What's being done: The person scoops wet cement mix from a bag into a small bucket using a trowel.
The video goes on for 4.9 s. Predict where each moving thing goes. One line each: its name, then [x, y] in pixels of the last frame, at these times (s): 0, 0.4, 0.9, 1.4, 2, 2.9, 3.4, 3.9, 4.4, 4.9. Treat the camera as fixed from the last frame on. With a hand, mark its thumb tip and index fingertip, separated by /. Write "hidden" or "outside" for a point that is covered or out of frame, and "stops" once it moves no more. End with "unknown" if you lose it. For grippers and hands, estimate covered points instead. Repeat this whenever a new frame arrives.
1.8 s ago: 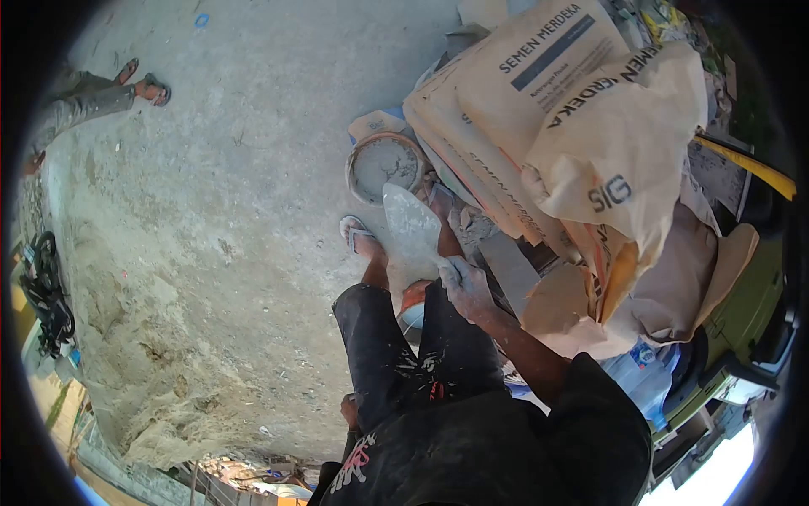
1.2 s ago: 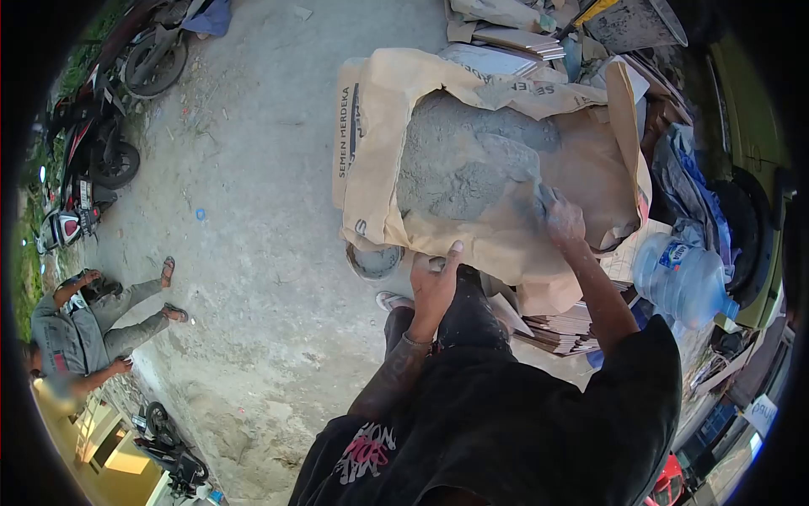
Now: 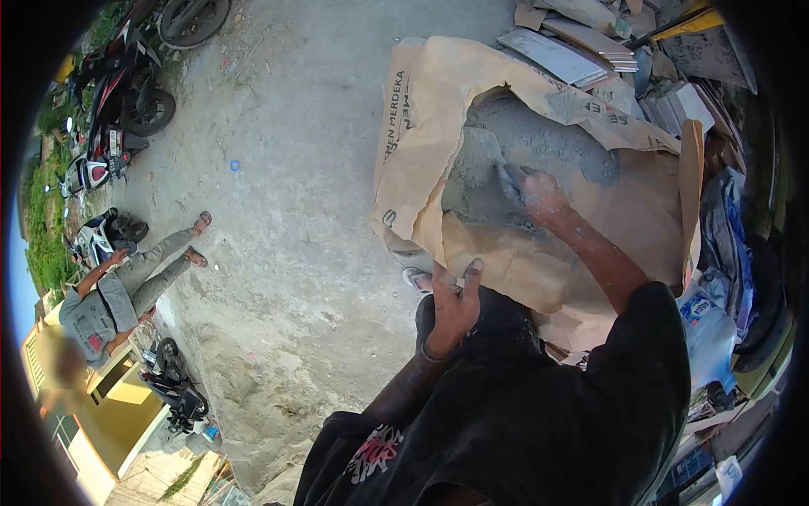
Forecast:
metal trowel with wooden handle: [487, 162] [488, 207] [506, 218] [485, 327] [422, 239] [423, 241] [410, 253] [415, 297] [729, 274] [714, 232]
torn-open brown paper cement bag: [537, 177] [536, 182] [532, 201] [532, 201] [532, 201] [532, 201] [532, 201] [532, 201] [556, 192] [561, 179]
left hand: [474, 264]/[471, 255] [484, 261]/[483, 251] [448, 299]/[449, 286] [376, 367]/[380, 369] [434, 415]/[439, 417] [429, 398]/[435, 398] [432, 392]/[438, 392] [384, 351]/[390, 353] [447, 255]/[419, 228] [526, 75]/[524, 67]
right hand: [514, 187]/[514, 169] [515, 220]/[509, 211] [537, 240]/[540, 243] [509, 373]/[514, 349] [433, 251]/[434, 250] [429, 247]/[432, 240] [417, 259]/[423, 262] [436, 328]/[446, 320] [685, 290]/[696, 293] [679, 259]/[687, 254]

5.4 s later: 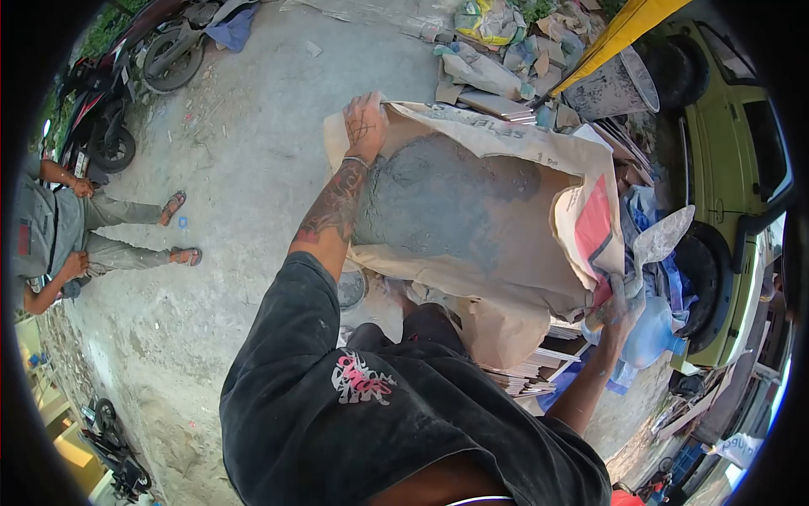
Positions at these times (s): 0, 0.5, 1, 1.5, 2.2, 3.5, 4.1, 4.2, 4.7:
metal trowel with wooden handle: [654, 248] [645, 277] [621, 243] [595, 228] [488, 223] [427, 218] [453, 259] [417, 278] [343, 293]
torn-open brown paper cement bag: [480, 209] [476, 212] [461, 211] [466, 210] [445, 213] [451, 209] [440, 227] stops
left hand: [382, 106]/[381, 103] [368, 115]/[370, 107] [376, 198]/[340, 168] [382, 175]/[368, 166] [359, 237]/[339, 245] [374, 245]/[370, 246] [318, 387]/[328, 396] [316, 384]/[324, 391] [333, 416]/[342, 417]
right hand: [616, 274]/[622, 271] [604, 287]/[619, 282] [587, 262]/[590, 261] [566, 257]/[570, 254] [494, 250]/[504, 252] [452, 234]/[455, 235] [483, 289]/[485, 288] [449, 309]/[453, 305] [359, 304]/[366, 307]

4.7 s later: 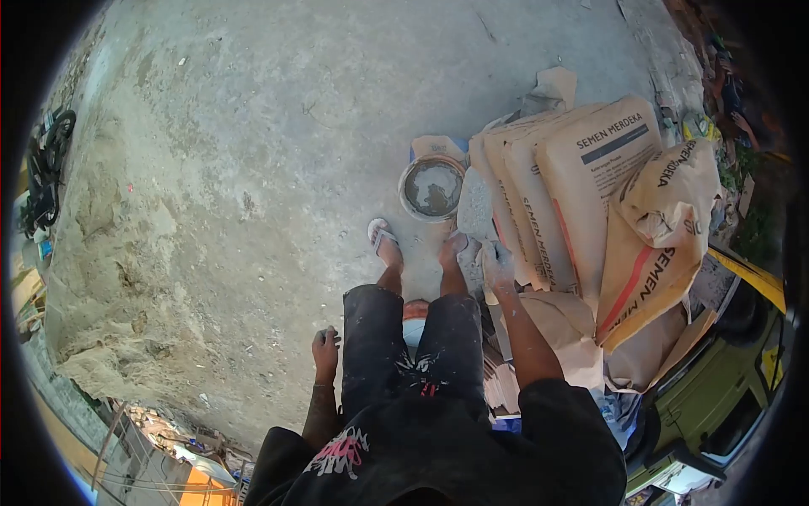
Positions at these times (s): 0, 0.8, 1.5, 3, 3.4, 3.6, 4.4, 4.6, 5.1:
metal trowel with wooden handle: [477, 215] [440, 189] [423, 206] [465, 195] [477, 216] [480, 219] [478, 222] [480, 217] [482, 225]
small round bucket with wire handle: [432, 188] [432, 188] [432, 188] [432, 188] [434, 189] [428, 184] [420, 200] [422, 194] [421, 191]
left hand: [330, 327]/[336, 333] [370, 362]/[372, 373] [356, 356]/[355, 366] [372, 283]/[359, 283] [416, 210]/[415, 215] [432, 193]/[432, 203] [426, 220]/[425, 229] [427, 210]/[427, 220] [425, 201]/[423, 209]
right hand: [486, 245]/[486, 252] [447, 203]/[453, 204] [425, 219]/[419, 226] [461, 219]/[472, 213] [470, 243]/[480, 239] [472, 244]/[481, 241] [473, 246]/[481, 242] [476, 242]/[484, 239] [478, 250]/[483, 249]

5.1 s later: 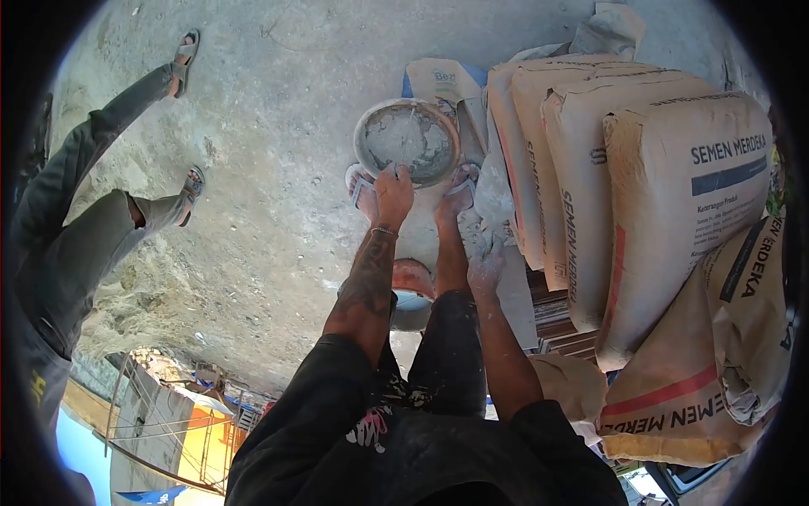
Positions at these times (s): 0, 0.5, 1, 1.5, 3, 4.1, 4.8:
metal trowel with wooden handle: [493, 202] [493, 200] [492, 206] [516, 274] [703, 332] [546, 416] [419, 153]
torn-open brown paper cement bag: [683, 367] [683, 367] [683, 367] [683, 367] [695, 366] [664, 379] [664, 379]
left hand: [408, 164]/[406, 171] [409, 169]/[408, 172] [406, 168]/[407, 175] [356, 184]/[344, 176] [701, 428]/[706, 406] [261, 329]/[260, 326] [282, 354]/[281, 358]
right hand: [481, 239]/[489, 236] [483, 237]/[489, 232] [482, 245]/[490, 239] [497, 336]/[504, 325] [695, 354]/[676, 343] [531, 460]/[515, 449] [423, 179]/[428, 176]

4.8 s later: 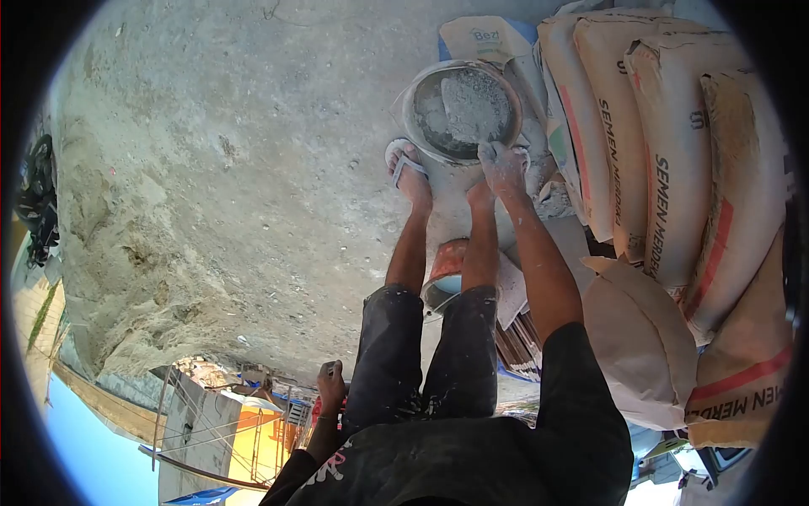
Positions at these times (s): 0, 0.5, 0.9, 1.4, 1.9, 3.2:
metal trowel with wooden handle: [477, 119] [500, 125] [510, 122] [673, 424] [758, 350] hidden
torn-open brown paper cement bag: [733, 367] [733, 367] [733, 367] [733, 367] [769, 355] hidden
left hand: [337, 362]/[336, 366] [340, 362]/[341, 366] [336, 358]/[338, 360] [579, 389]/[569, 369] unknown
right hand: [486, 149]/[490, 145] [503, 166]/[514, 160] [509, 175]/[528, 158] [636, 471]/[633, 460] [737, 378]/[732, 371] unknown

